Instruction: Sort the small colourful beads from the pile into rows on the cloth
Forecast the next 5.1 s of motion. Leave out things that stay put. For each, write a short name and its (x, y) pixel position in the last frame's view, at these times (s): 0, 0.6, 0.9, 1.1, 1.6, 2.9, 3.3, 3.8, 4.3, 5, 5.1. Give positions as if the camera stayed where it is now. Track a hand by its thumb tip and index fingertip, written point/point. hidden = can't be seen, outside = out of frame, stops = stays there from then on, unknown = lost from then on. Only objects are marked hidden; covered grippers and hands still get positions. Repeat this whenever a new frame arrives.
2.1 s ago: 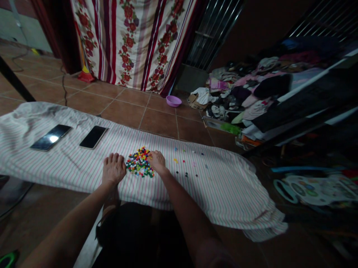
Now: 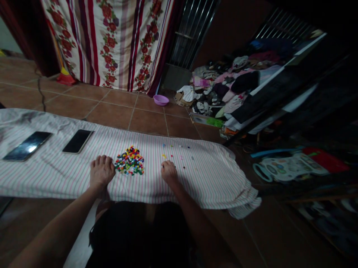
brown bead: hidden hidden hidden hidden hidden hidden (135, 156) (140, 158) (156, 161) (179, 169) (182, 170)
right hand: (165, 168)/(161, 167) (162, 166)/(161, 165) (156, 163)/(154, 162) (149, 163)/(146, 161) (137, 163)/(134, 158) (136, 162)/(132, 161) (135, 160)/(133, 160) (141, 162)/(138, 160) (157, 164)/(155, 163) (180, 172)/(178, 170) (183, 173)/(181, 170)

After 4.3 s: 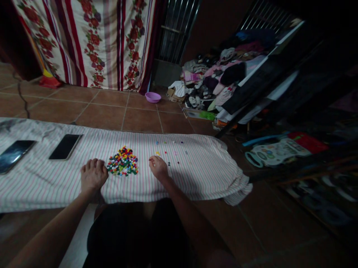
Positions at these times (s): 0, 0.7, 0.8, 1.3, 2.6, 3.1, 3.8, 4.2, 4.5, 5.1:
brown bead: (150, 159) (173, 165) (175, 165) (178, 165) hidden (179, 164) stops
left hand: (104, 166)/(103, 164) (104, 166)/(103, 164) (104, 166)/(103, 164) (103, 166)/(103, 164) (104, 167)/(104, 163) (104, 166)/(104, 163) (103, 165)/(103, 162) (121, 167)/(122, 159) (124, 168)/(127, 161) (117, 167)/(121, 165)
right hand: (151, 162)/(149, 161) (174, 167)/(172, 166) (178, 168)/(176, 166) (180, 167)/(178, 162) (170, 168)/(169, 163) (128, 172)/(127, 162) (131, 158)/(128, 152) (134, 160)/(132, 156) (133, 163)/(127, 159) (127, 169)/(124, 165)

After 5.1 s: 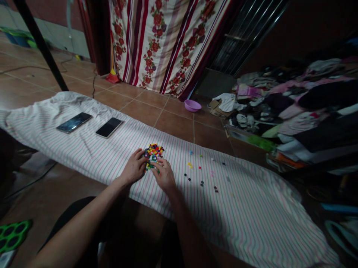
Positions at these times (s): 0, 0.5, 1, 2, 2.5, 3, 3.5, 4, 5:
brown bead: hidden hidden hidden hidden hidden (156, 161) (162, 167) (175, 174) (217, 187)
left hand: (144, 163)/(148, 162) (142, 163)/(146, 161) (143, 164)/(146, 164) (143, 166)/(148, 159) (143, 164)/(148, 155) (152, 172)/(155, 160) (151, 168)/(154, 162) stops
right hand: (153, 169)/(151, 164) (156, 169)/(153, 165) (154, 163)/(150, 163) (150, 165)/(148, 164) (149, 163)/(148, 165) (155, 164)/(152, 162) (162, 169)/(160, 170) (177, 178)/(172, 176) (219, 189)/(215, 186)

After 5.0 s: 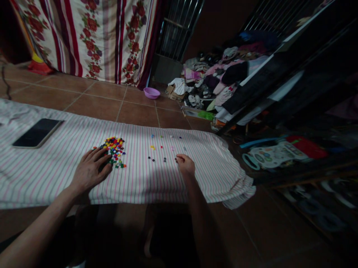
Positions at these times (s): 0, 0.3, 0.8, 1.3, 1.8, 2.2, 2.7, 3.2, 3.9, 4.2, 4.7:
reddish brown bead: hidden hidden hidden hidden hidden hidden (120, 149) (121, 152) (120, 153) (134, 155) (175, 161)
left hand: (110, 164)/(112, 158) (110, 164)/(112, 158) (110, 164)/(112, 157) (108, 164)/(109, 151) (101, 160)/(105, 149) (96, 157)/(102, 151) (103, 159)/(105, 151) (106, 160)/(106, 150) (111, 162)/(109, 150) stops
right hand: (178, 158)/(176, 157) (176, 160)/(175, 158) (176, 161)/(173, 160) (169, 158)/(166, 156) (119, 167)/(113, 166) (127, 148)/(122, 146) (124, 150)/(122, 150) (126, 153)/(123, 152) (125, 156)/(120, 153) (139, 158)/(135, 155) (177, 165)/(177, 160)

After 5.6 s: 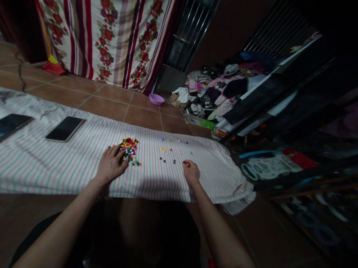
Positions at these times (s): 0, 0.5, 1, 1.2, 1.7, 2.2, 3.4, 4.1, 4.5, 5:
grey-blue bead: hidden hidden hidden hidden (137, 160) (137, 161) (148, 161) (179, 159) (193, 154) (194, 153)
left hand: (127, 160)/(125, 151) (124, 158)/(124, 151) (120, 158)/(121, 150) (119, 159)/(120, 151) (120, 159)/(120, 151) (120, 159)/(121, 150) (123, 158)/(123, 150) stops
right hand: (185, 164)/(184, 162) (186, 161)/(186, 158) (144, 164)/(141, 163) (136, 164)/(134, 162) (137, 164)/(135, 160) (137, 165)/(135, 163) (150, 164)/(146, 161) (180, 161)/(178, 159) (195, 156)/(193, 154) (196, 156)/(193, 153)

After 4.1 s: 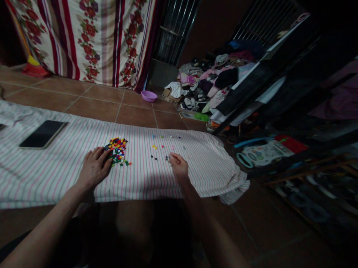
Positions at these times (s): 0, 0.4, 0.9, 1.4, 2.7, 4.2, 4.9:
grey-blue bead: (170, 155) (186, 149) stops
cream bead: hidden hidden hidden hidden (126, 163) (166, 162) (195, 160)
right hand: (171, 157)/(170, 155) (187, 150)/(186, 149) (189, 150)/(186, 147) (189, 149)/(186, 146) (126, 165)/(125, 163) (170, 167)/(165, 164) (197, 163)/(196, 160)

